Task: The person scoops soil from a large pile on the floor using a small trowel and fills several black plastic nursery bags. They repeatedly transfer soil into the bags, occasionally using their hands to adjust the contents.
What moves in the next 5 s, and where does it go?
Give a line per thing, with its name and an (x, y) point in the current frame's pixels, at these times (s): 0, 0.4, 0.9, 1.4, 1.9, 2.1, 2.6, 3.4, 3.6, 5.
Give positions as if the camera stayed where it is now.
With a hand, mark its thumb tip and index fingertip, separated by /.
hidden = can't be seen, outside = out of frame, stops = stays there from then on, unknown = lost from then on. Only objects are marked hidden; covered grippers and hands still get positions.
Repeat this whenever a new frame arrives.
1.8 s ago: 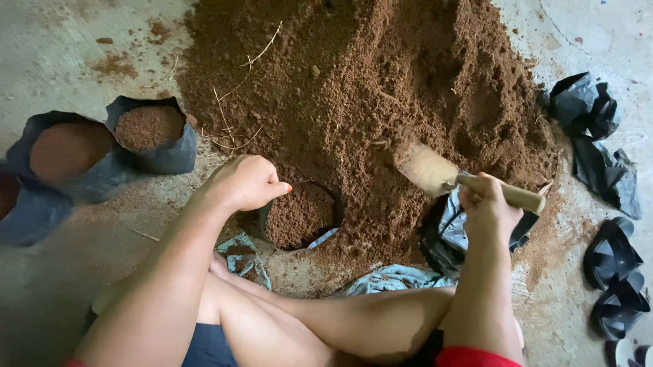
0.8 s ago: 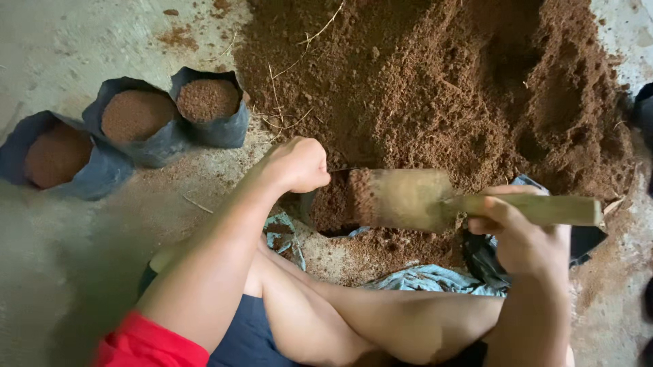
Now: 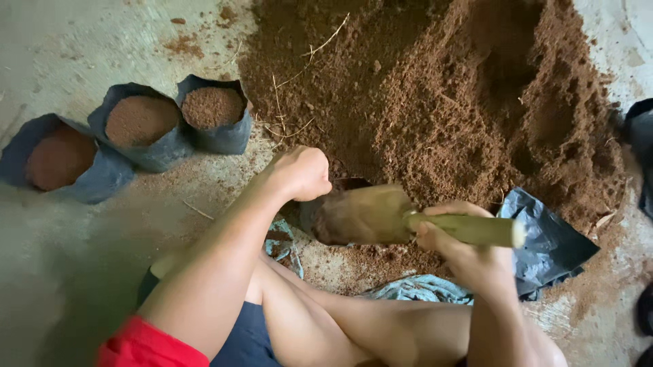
small trowel with wooden handle: (413, 221) (441, 208) (447, 209) (543, 190) (526, 195) (513, 195) (522, 191) (533, 186) (526, 191) (422, 215)
black nursery bag full of soil: (329, 214) (335, 209) (339, 208) (346, 210) (341, 205) (356, 200) (348, 212) (350, 208) (344, 210) (330, 218)
left hand: (320, 183)/(313, 197) (323, 182)/(315, 190) (324, 183)/(313, 181) (347, 187)/(334, 192) (373, 247)/(370, 245) (373, 246)/(370, 247) (289, 224)/(284, 231) (314, 211)/(291, 221) (321, 201)/(296, 220) (313, 203)/(300, 204)
right hand: (416, 225)/(423, 211) (450, 225)/(455, 203) (451, 224)/(455, 207) (571, 194)/(579, 198) (552, 189)/(559, 193) (532, 189)/(536, 193) (550, 192)/(548, 198) (553, 191)/(562, 200) (563, 193)/(566, 207) (421, 223)/(429, 203)

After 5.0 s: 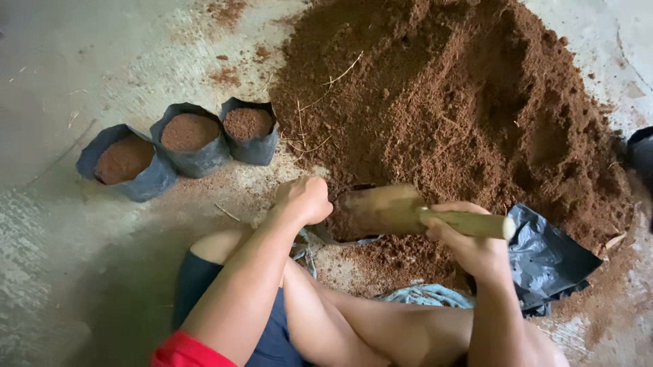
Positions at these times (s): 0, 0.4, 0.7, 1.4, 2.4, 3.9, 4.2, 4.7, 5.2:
small trowel with wooden handle: (421, 217) (410, 219) (420, 216) (450, 213) (422, 213) (494, 204) (528, 171) (485, 186) (506, 201)
black nursery bag full of soil: (342, 219) (337, 221) (341, 222) (352, 223) (342, 220) (355, 213) (360, 207) (359, 214) (354, 215)
left hand: (328, 206)/(316, 208) (327, 206)/(314, 209) (332, 216)/(322, 220) (327, 212)/(328, 225) (341, 193)/(338, 188) (331, 200)/(325, 197) (337, 204)/(325, 198) (331, 192)/(327, 207) (340, 192)/(319, 198)
right hand: (420, 223)/(428, 207) (418, 225)/(422, 212) (425, 223)/(432, 208) (471, 215)/(474, 207) (433, 213)/(435, 203) (500, 223)/(516, 215) (522, 169)/(536, 177) (496, 185)/(510, 187) (537, 201)/(537, 209)

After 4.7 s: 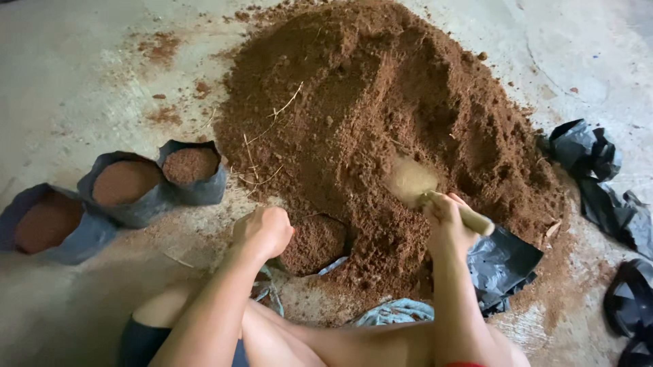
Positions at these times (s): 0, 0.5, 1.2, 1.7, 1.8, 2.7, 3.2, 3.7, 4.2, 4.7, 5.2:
small trowel with wooden handle: (431, 198) (449, 211) (386, 238) (365, 244) (376, 239) (446, 197) (377, 186) (404, 204) (355, 219) (355, 207) (182, 213)
black nursery bag full of soil: (312, 245) (308, 247) (302, 250) (291, 254) (293, 255) (312, 244) (316, 241) (311, 240) (314, 245) (311, 238) (111, 265)
left hand: (281, 226)/(281, 241) (292, 224)/(272, 232) (277, 231)/(270, 231) (271, 232)/(270, 233) (274, 230)/(269, 234) (295, 232)/(275, 230) (297, 226)/(284, 235) (295, 235)/(272, 230) (275, 261)/(273, 256) (269, 240)/(265, 249) (43, 282)/(48, 297)
right hand: (440, 196)/(453, 196) (474, 209)/(476, 216) (395, 261)/(398, 241) (374, 242)/(380, 236) (385, 237)/(390, 231) (441, 210)/(441, 212) (376, 213)/(369, 195) (396, 237)/(393, 211) (348, 230)/(358, 214) (345, 225)/(364, 219) (192, 238)/(202, 222)

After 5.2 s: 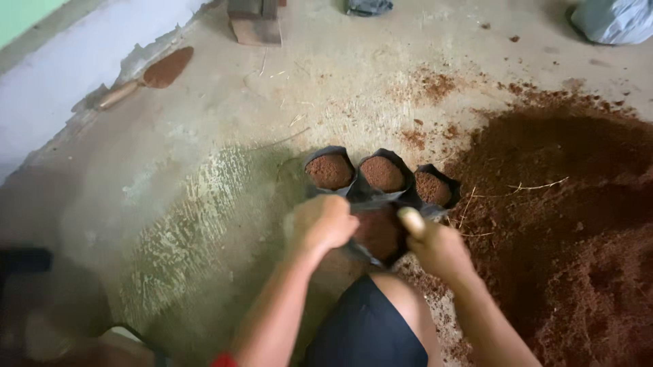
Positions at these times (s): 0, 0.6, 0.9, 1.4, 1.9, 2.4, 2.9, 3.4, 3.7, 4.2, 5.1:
small trowel with wooden handle: (413, 224) (378, 206) (480, 270) outside outside outside outside outside outside outside outside
black nursery bag full of soil: (375, 234) (326, 220) (371, 231) stops
flat black nursery bag: outside outside outside outside outside outside (594, 337) (574, 337) (578, 342) (572, 342) (579, 353)
left hand: (353, 222)/(337, 228) (301, 203)/(280, 224) (370, 222)/(341, 237) (557, 323)/(522, 321) (531, 334)/(502, 337) (550, 346)/(518, 340) outside/(570, 345) (569, 336)/(554, 335) (595, 342)/(572, 336) (570, 342)/(554, 333) (545, 326)/(536, 323)
right hand: (411, 247)/(419, 239) (373, 219)/(383, 218) (478, 273)/(479, 264) outside outside outside outside (539, 344)/(567, 330) (552, 347)/(565, 337) (564, 355)/(574, 343) (594, 362)/(600, 350)

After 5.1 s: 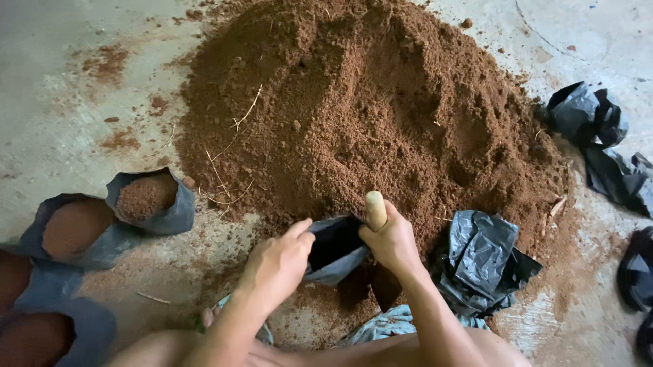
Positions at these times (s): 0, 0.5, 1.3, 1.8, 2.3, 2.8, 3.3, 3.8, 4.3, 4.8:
small trowel with wooden handle: (377, 224) (448, 221) (391, 243) (377, 244) (413, 218) (427, 186) (436, 199) (439, 214) (371, 239) (337, 254)
flat black nursery bag: (333, 250) (305, 255) (307, 263) (315, 249) (317, 251) (316, 250) (318, 252) (316, 252) (319, 263) (310, 243)
left hand: (302, 248)/(300, 248) (272, 249)/(280, 235) (289, 253)/(290, 224) (292, 256)/(293, 224) (298, 250)/(296, 218) (306, 248)/(301, 221) (305, 248)/(297, 217) (308, 248)/(299, 214) (307, 247)/(304, 211) (277, 259)/(292, 217)
right hand: (365, 231)/(367, 214) (460, 197)/(459, 198) (396, 255)/(394, 244) (366, 259)/(368, 248) (424, 236)/(428, 229) (422, 189)/(427, 184) (449, 195)/(455, 196) (471, 201)/(470, 203) (371, 236)/(376, 232) (325, 282)/(327, 260)

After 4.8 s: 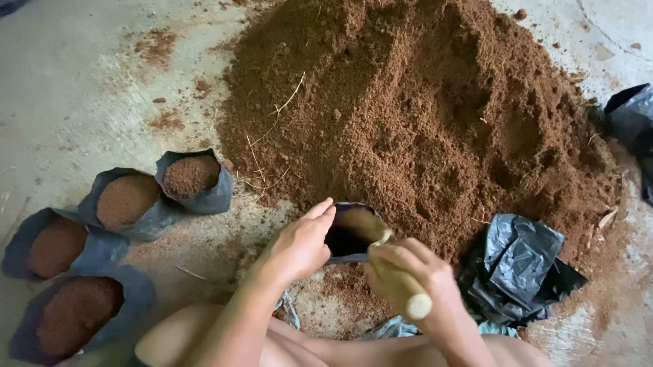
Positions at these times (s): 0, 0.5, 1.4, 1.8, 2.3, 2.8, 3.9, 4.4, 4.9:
small trowel with wooden handle: (380, 248) (354, 254) (351, 259) (347, 256) (377, 250) (457, 222) (430, 129) (501, 101) (455, 89)
flat black nursery bag: (349, 234) (347, 233) (339, 237) (336, 237) (345, 239) (353, 234) stops
left hand: (316, 247)/(331, 208) (308, 245)/(323, 207) (306, 225)/(323, 225) (312, 230)/(322, 225) (304, 237)/(333, 213) (314, 238)/(328, 205) (324, 236)/(327, 206) stops
right hand: (366, 275)/(370, 253) (346, 276)/(342, 259) (357, 295)/(337, 275) (345, 283)/(333, 266) (368, 284)/(363, 262) (447, 252)/(459, 244) (432, 159)/(417, 140) (487, 113)/(489, 95) (444, 112)/(441, 108)

